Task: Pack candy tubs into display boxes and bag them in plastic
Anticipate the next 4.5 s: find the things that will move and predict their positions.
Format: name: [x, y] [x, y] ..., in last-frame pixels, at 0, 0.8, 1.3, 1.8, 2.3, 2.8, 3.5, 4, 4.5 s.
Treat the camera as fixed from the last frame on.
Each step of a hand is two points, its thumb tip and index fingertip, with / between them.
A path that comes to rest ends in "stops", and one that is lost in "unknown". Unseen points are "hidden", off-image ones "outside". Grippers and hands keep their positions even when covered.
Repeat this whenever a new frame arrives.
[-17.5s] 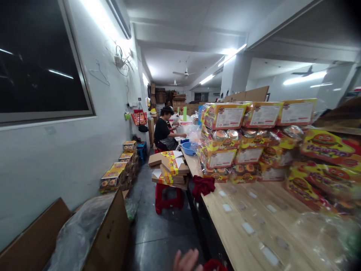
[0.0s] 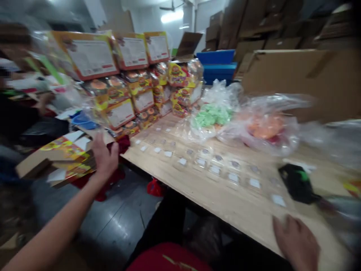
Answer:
stack of clear plastic clamshell tubs: [344, 213] [344, 213] [344, 213] [344, 213] [344, 213] outside outside outside outside
small bunch of clear clamshell tubs: hidden hidden hidden hidden hidden hidden outside [279, 184] [213, 169]
left hand: [117, 146]/[102, 135] [200, 167]/[196, 156] [191, 158]/[185, 152] [207, 175]/[205, 163] [232, 197]/[233, 179] outside outside [296, 197]/[289, 185] [218, 172]/[219, 169]
right hand: [279, 220]/[287, 218] [259, 189]/[268, 182] [225, 173]/[234, 165] [252, 180]/[261, 178] outside outside outside [285, 194]/[287, 193] unknown

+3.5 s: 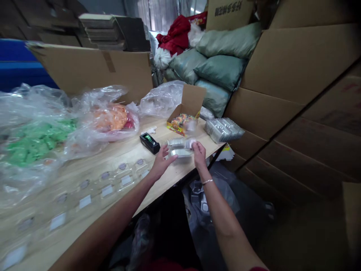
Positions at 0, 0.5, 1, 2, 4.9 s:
small bunch of clear clamshell tubs: [192, 137] [124, 168] [43, 227] [16, 257] outside
clear clamshell tub with white label: hidden hidden hidden [109, 159] [62, 191]
left hand: [175, 155]/[168, 145] [128, 170]/[129, 162] [46, 227]/[65, 212] [12, 259]/[43, 233] outside
right hand: [192, 144]/[188, 146] [134, 169]/[136, 167] unknown

